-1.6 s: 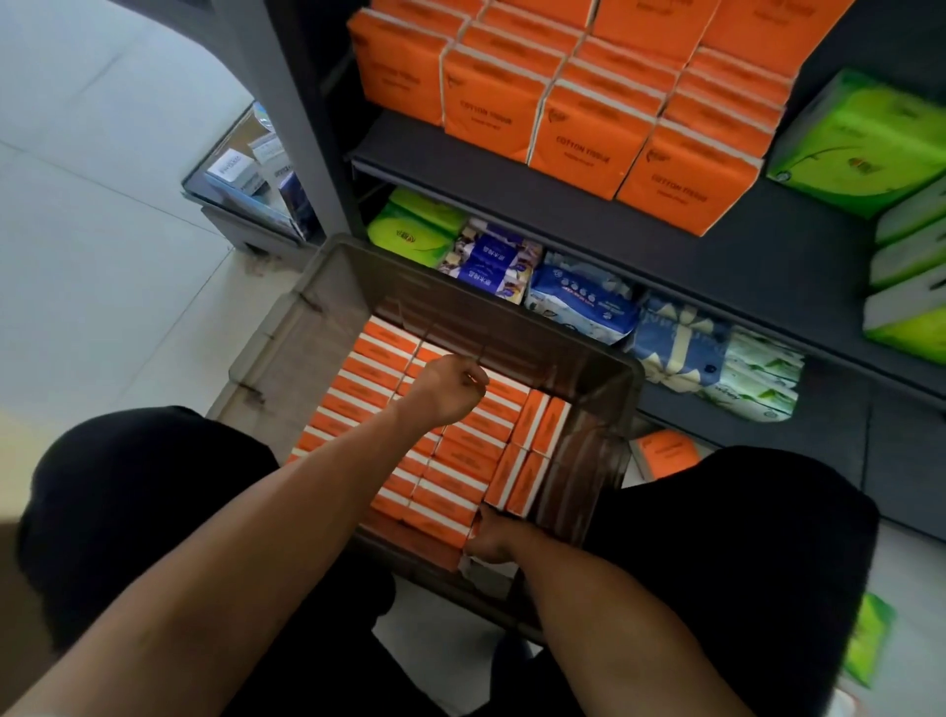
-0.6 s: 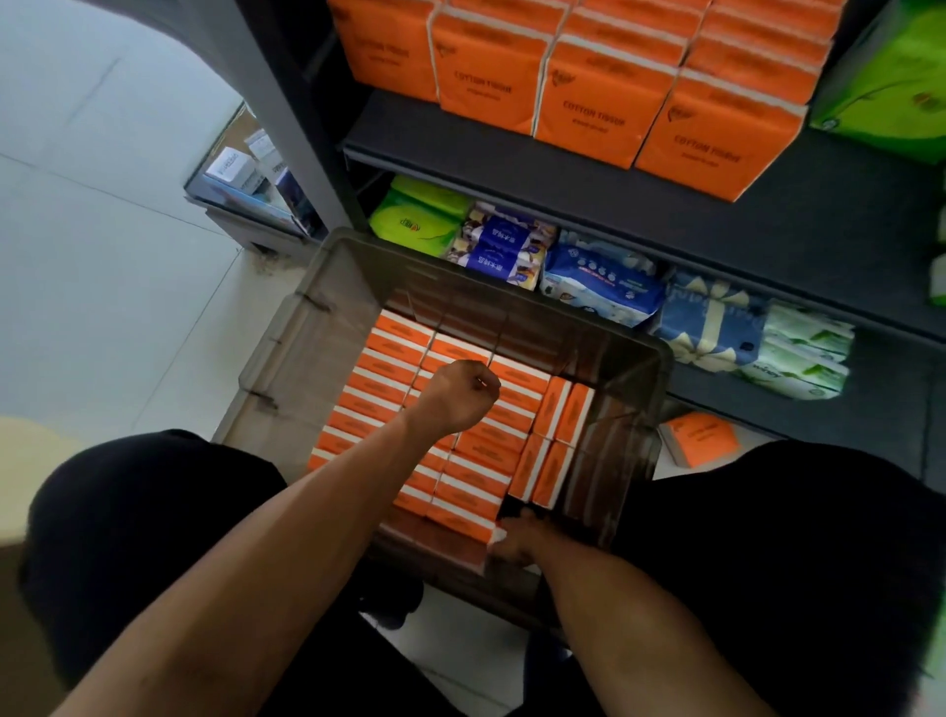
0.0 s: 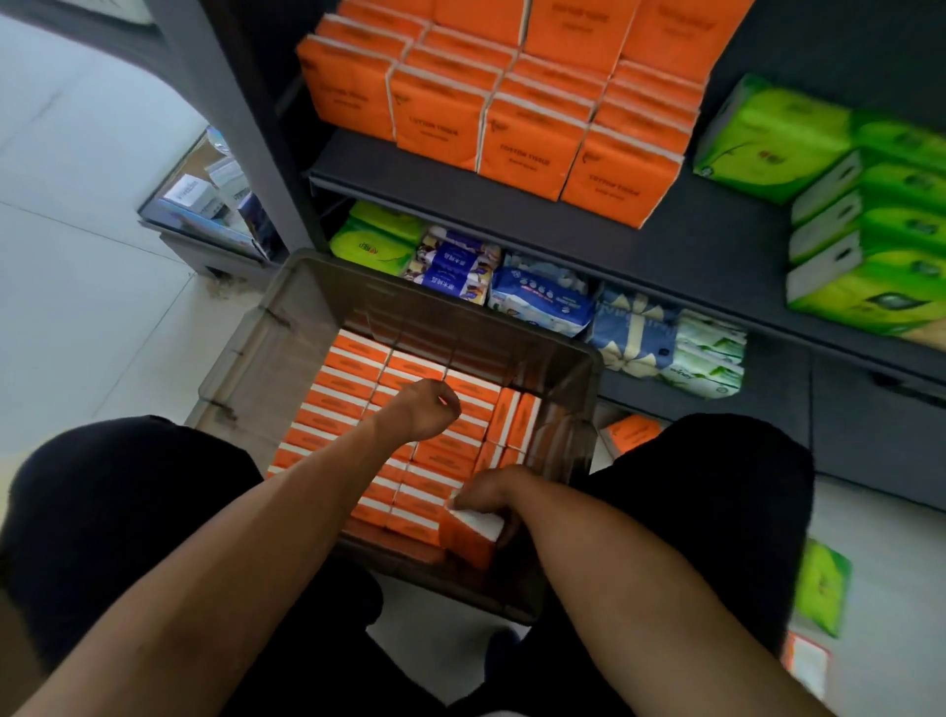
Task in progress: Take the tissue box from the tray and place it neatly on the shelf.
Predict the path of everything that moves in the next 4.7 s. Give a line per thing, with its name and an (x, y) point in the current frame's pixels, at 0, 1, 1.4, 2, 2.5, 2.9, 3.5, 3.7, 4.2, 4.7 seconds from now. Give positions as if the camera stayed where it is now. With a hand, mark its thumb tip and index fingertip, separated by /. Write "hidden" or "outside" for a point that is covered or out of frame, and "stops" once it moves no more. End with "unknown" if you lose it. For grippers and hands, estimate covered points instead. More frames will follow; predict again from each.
orange tissue pack: (473, 532) (531, 233) (633, 103) (690, 37) (676, 36) stops
orange tissue pack: (488, 458) (488, 458) (488, 458) (488, 458) (488, 458) (488, 458) (488, 458) (488, 458) (488, 458) (476, 473)
left hand: (453, 405)/(460, 410) (517, 231)/(501, 173) (603, 97)/(598, 12) (558, 12)/outside (546, 4)/outside (565, 1)/outside (457, 335)/(453, 326) (456, 413)/(457, 404) (447, 462)/(447, 458) (437, 462)/(439, 463)
right hand: (446, 501)/(462, 482) (554, 216)/(570, 196) (653, 107)/(667, 57) (717, 51)/(738, 2) (702, 34)/outside (665, 44)/(660, 19) (456, 358)/(456, 358) (455, 427)/(457, 426) (454, 472)/(481, 464) (467, 458)/(478, 456)

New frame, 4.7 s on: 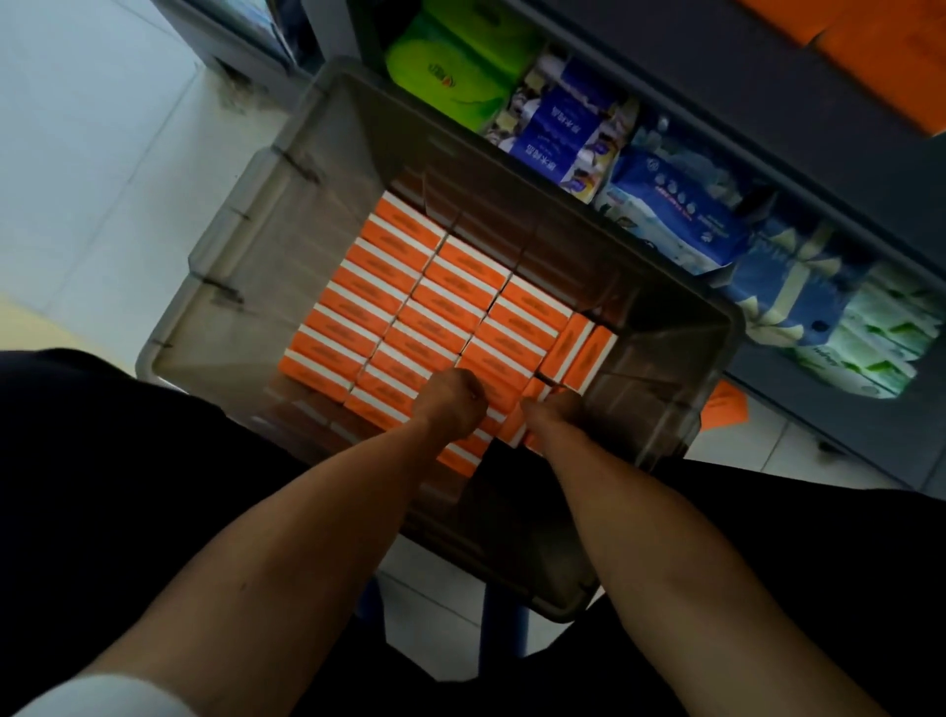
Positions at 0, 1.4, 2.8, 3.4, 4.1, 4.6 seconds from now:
orange tissue pack: (522, 412) (550, 300) outside outside stops
orange tissue pack: (553, 420) (553, 420) (553, 420) (553, 420) (553, 420) (563, 401)
left hand: (480, 393)/(481, 393) (559, 331)/(545, 330) outside outside (551, 287)/(565, 290) (515, 346)/(518, 358)
right hand: (514, 391)/(527, 389) (561, 288)/(574, 266) outside outside (564, 303)/(567, 299) (511, 389)/(511, 385)

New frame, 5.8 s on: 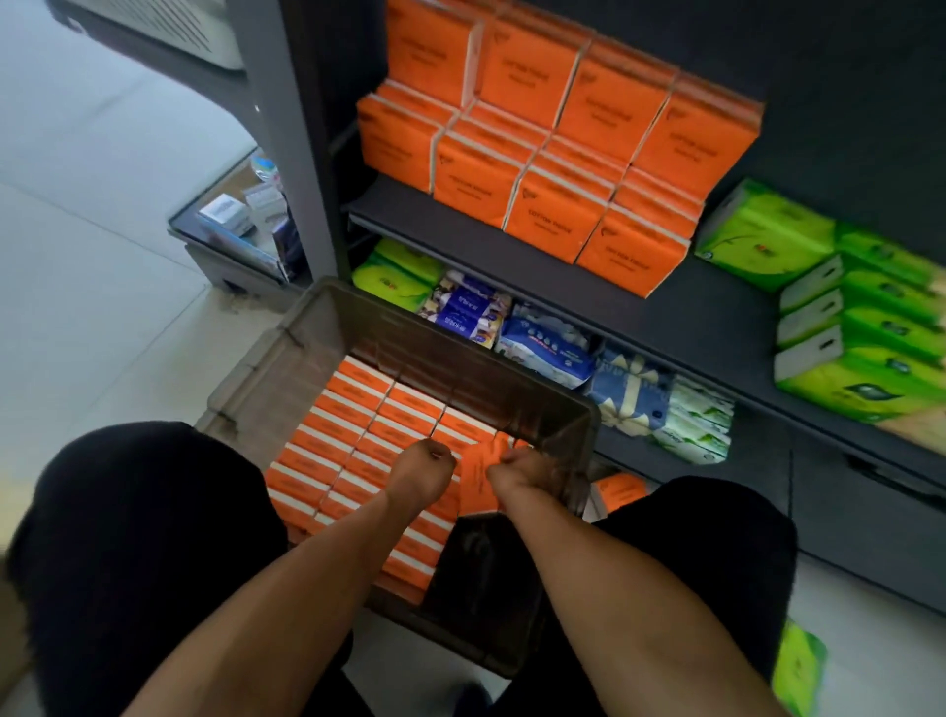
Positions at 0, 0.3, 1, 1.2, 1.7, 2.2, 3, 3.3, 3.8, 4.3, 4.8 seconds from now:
orange tissue pack: (480, 476) (480, 406) (498, 103) (506, 74) (504, 80) (504, 59) (514, 87) stops
left hand: (449, 459)/(453, 465) (471, 408)/(452, 394) (460, 149)/(432, 142) (447, 127)/(432, 105) (465, 53)/(438, 22) (486, 72)/(483, 55) (484, 338)/(488, 336) (466, 414)/(473, 417) (453, 443)/(463, 436) (451, 442)/(459, 439) (449, 458)/(458, 458)
right hand: (496, 471)/(497, 460) (482, 402)/(493, 377) (516, 107)/(505, 47) (525, 79)/(516, 20) (515, 93)/(503, 33) (511, 85)/(498, 45) (488, 350)/(482, 340) (484, 432)/(486, 427) (486, 454)/(500, 467) (484, 452)/(503, 465) (498, 457)/(519, 458)

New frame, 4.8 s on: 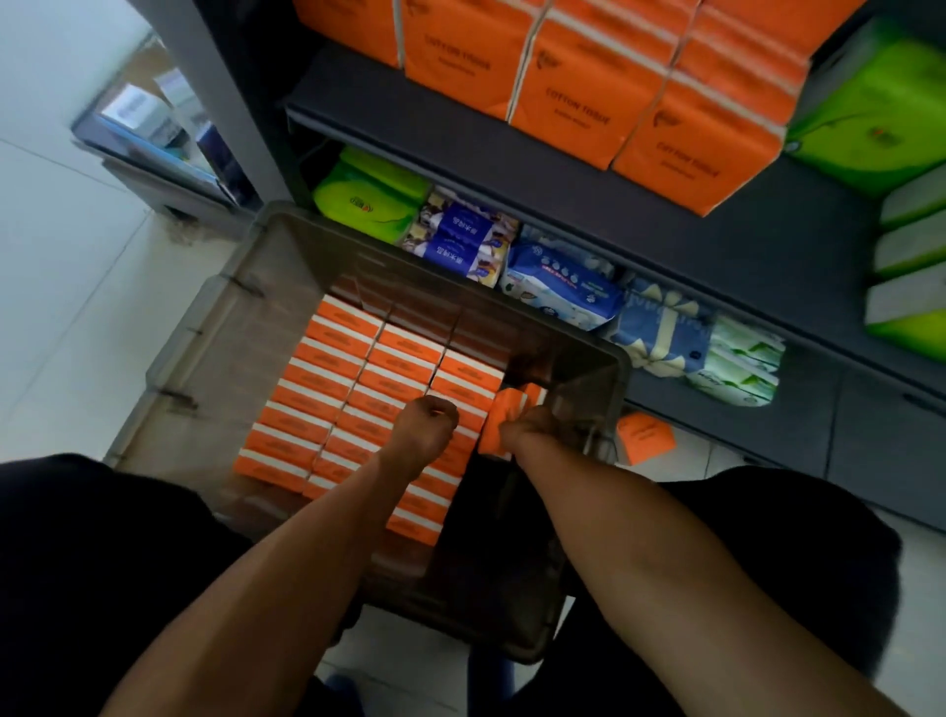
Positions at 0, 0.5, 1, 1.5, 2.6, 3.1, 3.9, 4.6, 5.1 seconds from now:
orange tissue pack: (504, 423) (473, 384) (501, 310) outside outside outside stops
orange tissue pack: (534, 396) (534, 396) (534, 396) (534, 396) (534, 396) (534, 396) (527, 400) (514, 406) (510, 388)
left hand: (451, 419)/(462, 420) (463, 404)/(453, 380) (503, 342)/(487, 337) (556, 98)/(525, 88) (547, 144)/(515, 122) (523, 215)/(532, 204) (475, 421)/(489, 425) (445, 425)/(459, 432) (452, 407)/(469, 413)
right hand: (508, 410)/(531, 408) (490, 395)/(502, 393) (517, 327)/(534, 300) outside outside (571, 180)/(575, 170) (499, 428)/(500, 420) (476, 428)/(485, 434) (537, 388)/(551, 380)

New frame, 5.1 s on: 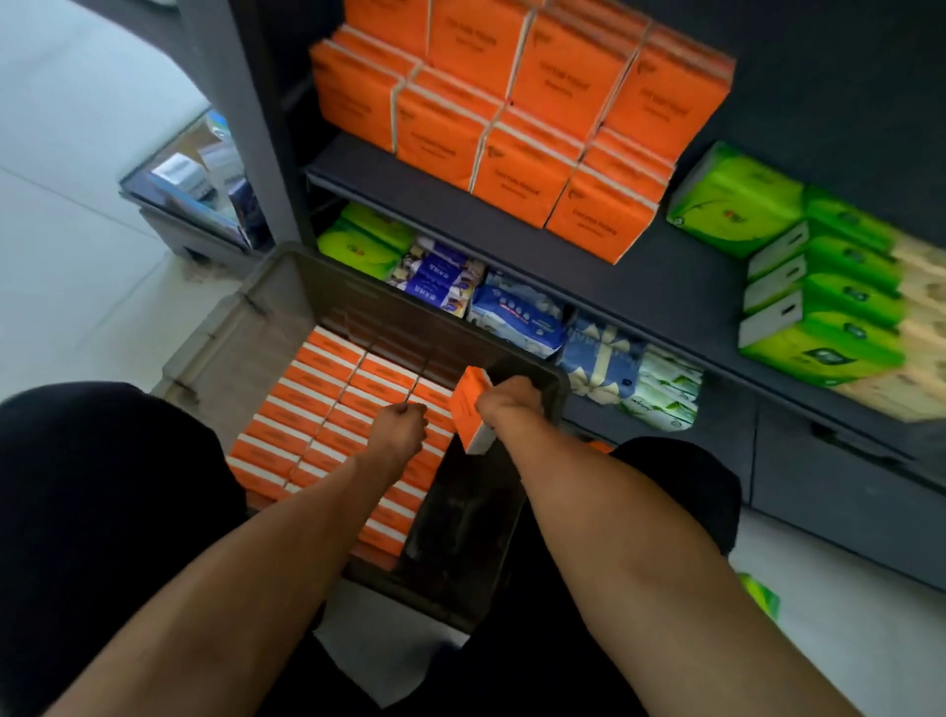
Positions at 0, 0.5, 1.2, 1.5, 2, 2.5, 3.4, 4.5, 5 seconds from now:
orange tissue pack: (473, 409) (478, 318) (643, 136) (649, 139) (648, 115) (652, 110) (650, 120) stops
left hand: (419, 409)/(433, 414) (466, 331)/(441, 309) (604, 161)/(586, 140) (626, 139)/(603, 128) (645, 122)/(628, 106) (639, 128)/(631, 112) (430, 389)/(443, 386) (423, 397)/(417, 378) (421, 393)/(416, 375)
right hand: (491, 395)/(503, 393) (506, 320)/(520, 307) (661, 149)/(686, 96) (667, 143)/(691, 97) (669, 127)/(691, 85) (663, 126)/(699, 75) (462, 386)/(461, 382) (437, 395)/(444, 392) (437, 401)/(454, 384)

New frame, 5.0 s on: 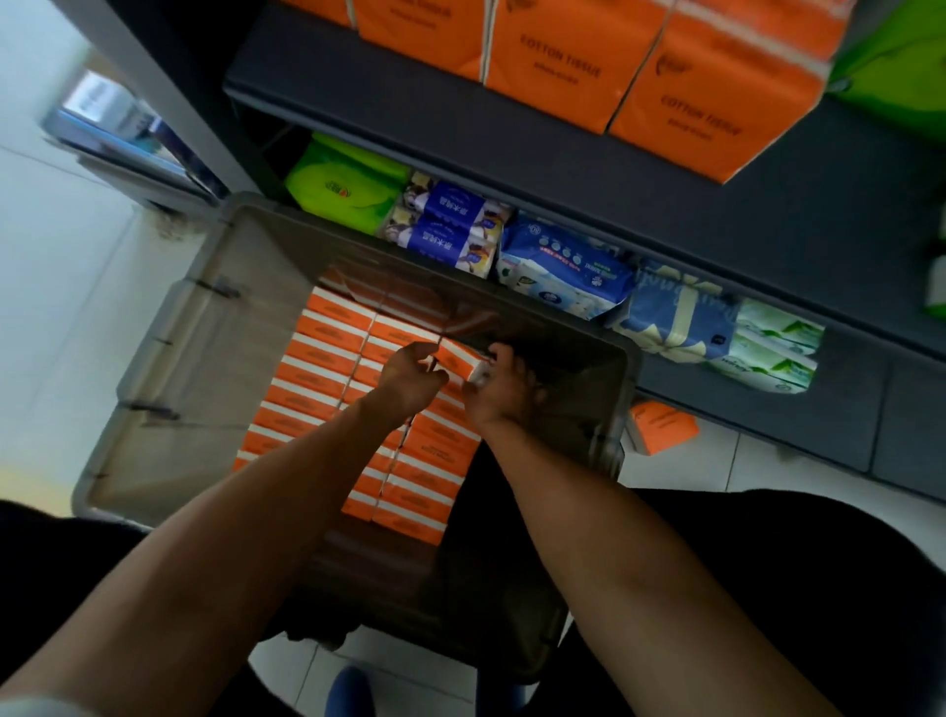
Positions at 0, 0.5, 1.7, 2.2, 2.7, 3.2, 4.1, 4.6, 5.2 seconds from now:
orange tissue pack: (463, 362) (446, 350) outside outside outside outside outside stops
left hand: (445, 374)/(438, 348) (427, 375)/(406, 325) outside outside outside outside outside outside outside
right hand: (467, 378)/(486, 353) (452, 350)/(471, 337) outside outside outside outside (703, 0)/outside (646, 82)/outside (629, 67)/outside

